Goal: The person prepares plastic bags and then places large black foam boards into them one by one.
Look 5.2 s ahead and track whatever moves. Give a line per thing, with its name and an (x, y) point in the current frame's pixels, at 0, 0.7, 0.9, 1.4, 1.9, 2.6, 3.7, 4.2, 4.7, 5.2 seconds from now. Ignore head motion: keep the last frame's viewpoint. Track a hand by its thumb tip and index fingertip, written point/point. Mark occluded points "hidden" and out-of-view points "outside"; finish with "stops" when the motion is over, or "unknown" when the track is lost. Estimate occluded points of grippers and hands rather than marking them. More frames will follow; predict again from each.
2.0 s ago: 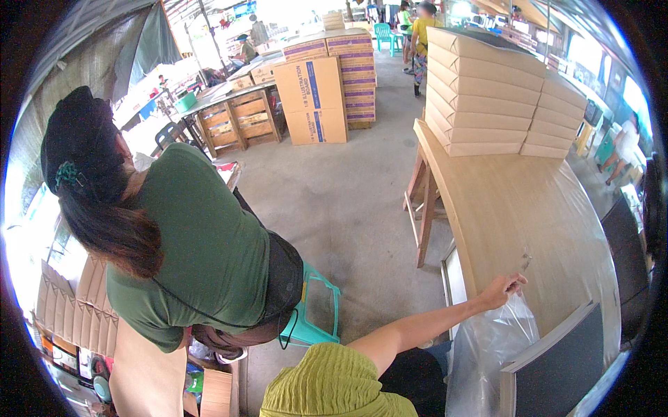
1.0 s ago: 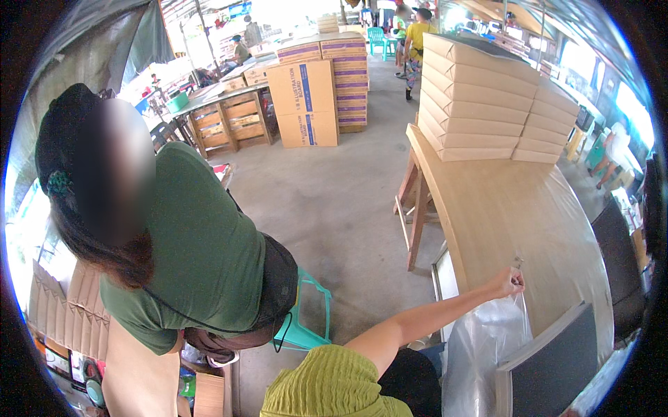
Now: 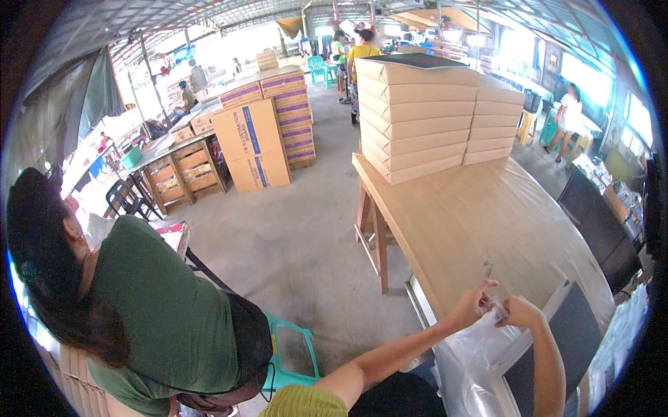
clear plastic bag: (472, 354) (478, 356) (477, 356) (470, 366) (446, 384) (466, 383) (461, 367) (452, 395) (477, 400) outside
left hand: (493, 305)/(496, 282) (499, 308)/(503, 293) (508, 304)/(508, 306) (490, 348)/(483, 360) (425, 364)/(423, 375) (446, 375)/(462, 380) (443, 319)/(460, 325) (441, 377)/(445, 382) (428, 365)/(437, 362) (422, 382)/(431, 391)
right hand: (497, 328)/(503, 316) (520, 315)/(519, 309) (524, 314)/(524, 309) (509, 327)/(506, 324) outside/(459, 414) (498, 368)/(490, 362) outside outside outside unknown

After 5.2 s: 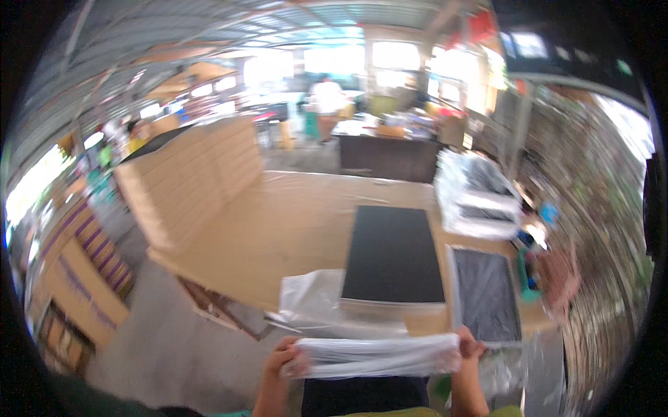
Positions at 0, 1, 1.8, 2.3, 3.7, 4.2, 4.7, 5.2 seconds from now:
clear plastic bag: (376, 355) (371, 295) (365, 323) (404, 297) (384, 177) (382, 236) (384, 319) (382, 311)
black foam board with white back: (392, 253) (392, 253) (374, 269) (367, 235) (388, 210) (383, 261) (387, 317) (389, 308)
left hand: (285, 350)/(301, 351) (359, 292)/(348, 279) (350, 316)/(352, 274) (370, 289)/(379, 255) (331, 199)/(330, 190) (329, 274)/(320, 248) (304, 371)/(310, 348) (315, 387)/(320, 378)
right hand: (467, 337)/(449, 332) (457, 291)/(467, 280) (462, 299)/(469, 289) (490, 268)/(486, 253) (426, 222)/(425, 218) (424, 285)/(448, 243) (450, 379)/(448, 348) (448, 393)/(441, 371)

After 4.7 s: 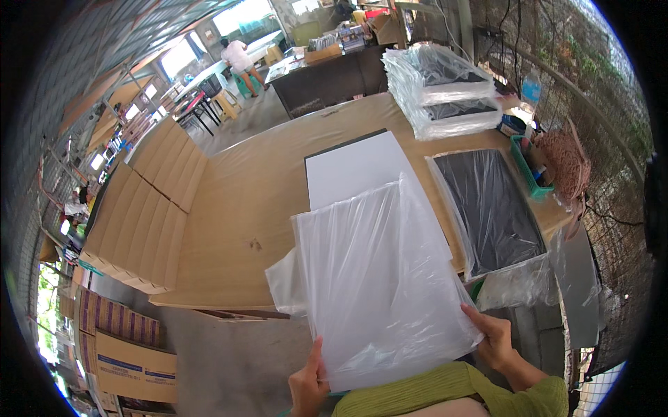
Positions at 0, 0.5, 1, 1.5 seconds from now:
clear plastic bag: (378, 287) (372, 280) (382, 271) (406, 243)
black foam board with white back: (378, 292) (374, 285) (385, 274) (412, 245)
left hand: (320, 368)/(314, 345) (332, 392)/(334, 379) (339, 375)/(325, 357) (357, 347)/(355, 337)
right hand: (475, 334)/(464, 304) (478, 347)/(463, 330) (478, 322)/(479, 300) (495, 299)/(493, 293)

